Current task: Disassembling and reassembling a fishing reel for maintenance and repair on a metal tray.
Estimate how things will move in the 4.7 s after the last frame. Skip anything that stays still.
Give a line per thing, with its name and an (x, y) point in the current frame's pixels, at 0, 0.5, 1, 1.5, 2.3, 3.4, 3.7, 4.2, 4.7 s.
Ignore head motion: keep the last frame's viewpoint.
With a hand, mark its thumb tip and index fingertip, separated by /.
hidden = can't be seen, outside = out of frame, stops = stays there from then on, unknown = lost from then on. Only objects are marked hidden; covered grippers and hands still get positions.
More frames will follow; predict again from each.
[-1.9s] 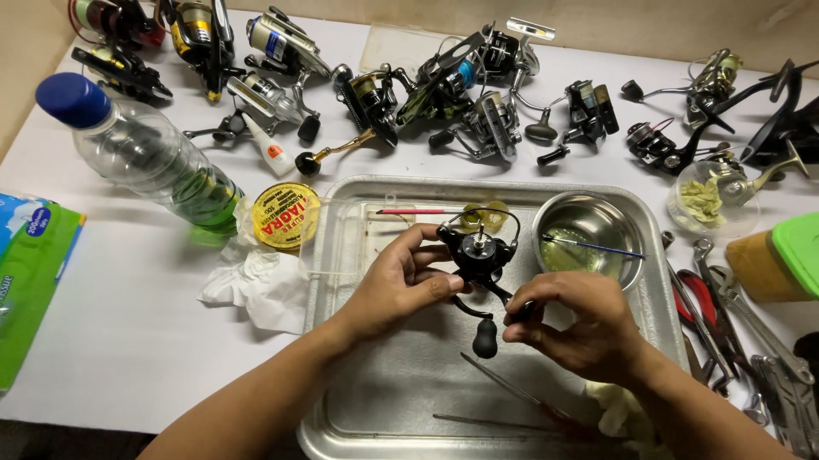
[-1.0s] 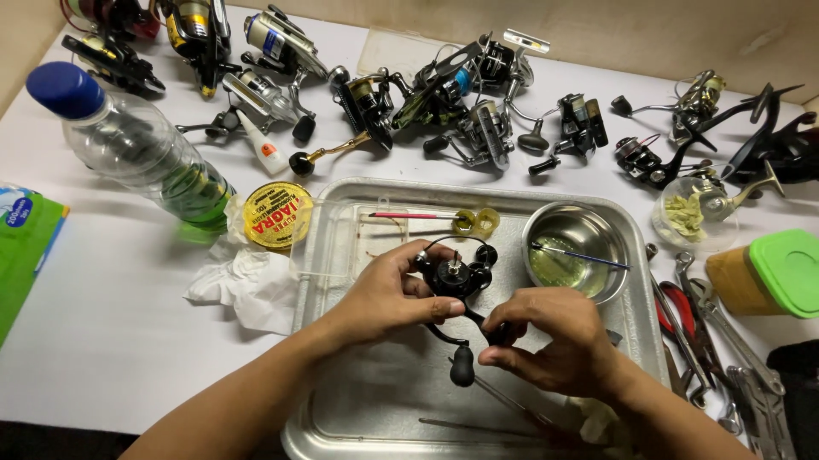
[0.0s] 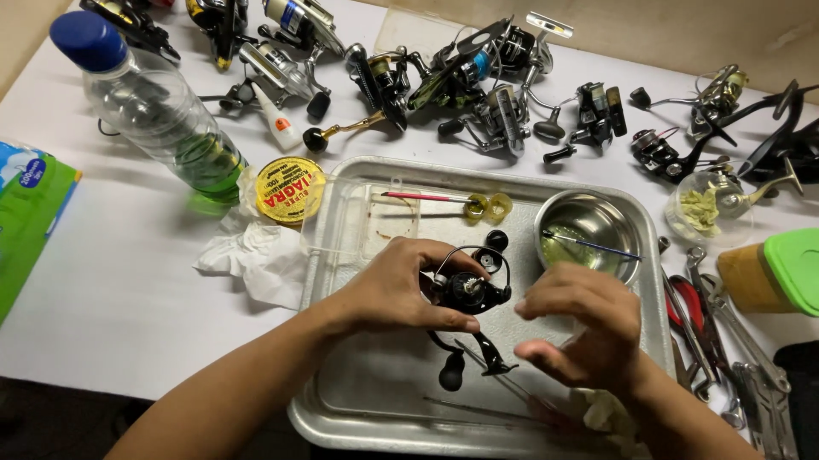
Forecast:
black spinning fishing reel: (463, 295) (462, 319) (463, 324) (426, 245) (436, 255) (444, 296) (442, 285) (435, 276) (447, 295)
small dark washer: hidden hidden (490, 317) (501, 286) hidden (489, 289) stops
left hand: (475, 330)/(484, 281) (471, 354)/(470, 301) (465, 352)/(479, 311) (435, 257)/(439, 222) (443, 256)/(448, 230) (458, 320)/(453, 283) (453, 308)/(454, 268) (448, 298)/(446, 254) (461, 319)/(458, 277)
right hand: (511, 351)/(523, 313) (475, 329)/(483, 305) (490, 320)/(498, 315) (502, 295)/(493, 282) (501, 288)/(509, 280) (700, 316)/(697, 308) (697, 300)/(694, 298) (752, 307)/(748, 302) (677, 297)/(686, 301)

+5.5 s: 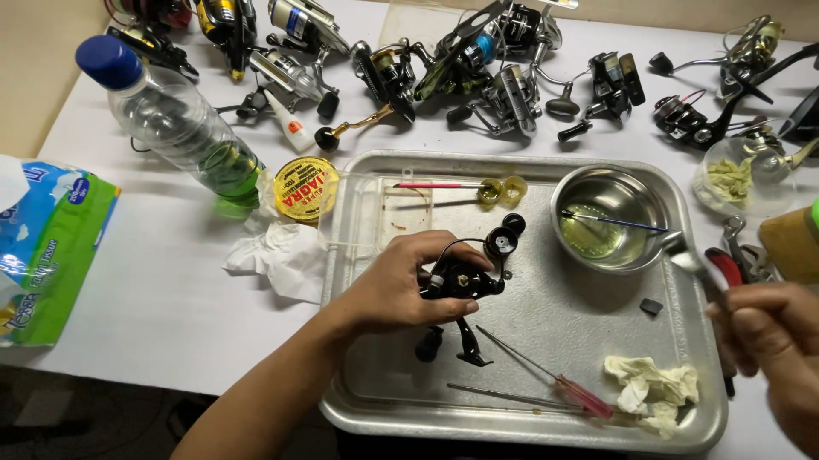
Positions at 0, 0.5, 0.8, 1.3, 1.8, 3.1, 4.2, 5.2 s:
black spinning fishing reel: (458, 284) (454, 291) (453, 294) (454, 302) (447, 286) (457, 286) (456, 297) (457, 300)
silver offset ring wrench: (714, 281) (535, 320) (526, 318) (529, 316) (510, 322) (715, 290) (720, 310) (720, 310)
left hand: (477, 309)/(489, 271) (478, 319)/(487, 280) (472, 318)/(485, 283) (460, 326)/(486, 293) (455, 306)/(478, 272) (471, 308)/(468, 270) (474, 316)/(485, 290) (474, 317)/(471, 297)
right hand: (745, 315)/(723, 306) (565, 326)/(559, 337) (552, 322)/(548, 333) (551, 318)/(545, 317) (525, 328)/(526, 343) (722, 295)/(728, 284) (476, 298)/(485, 291) (484, 303)/(489, 295)

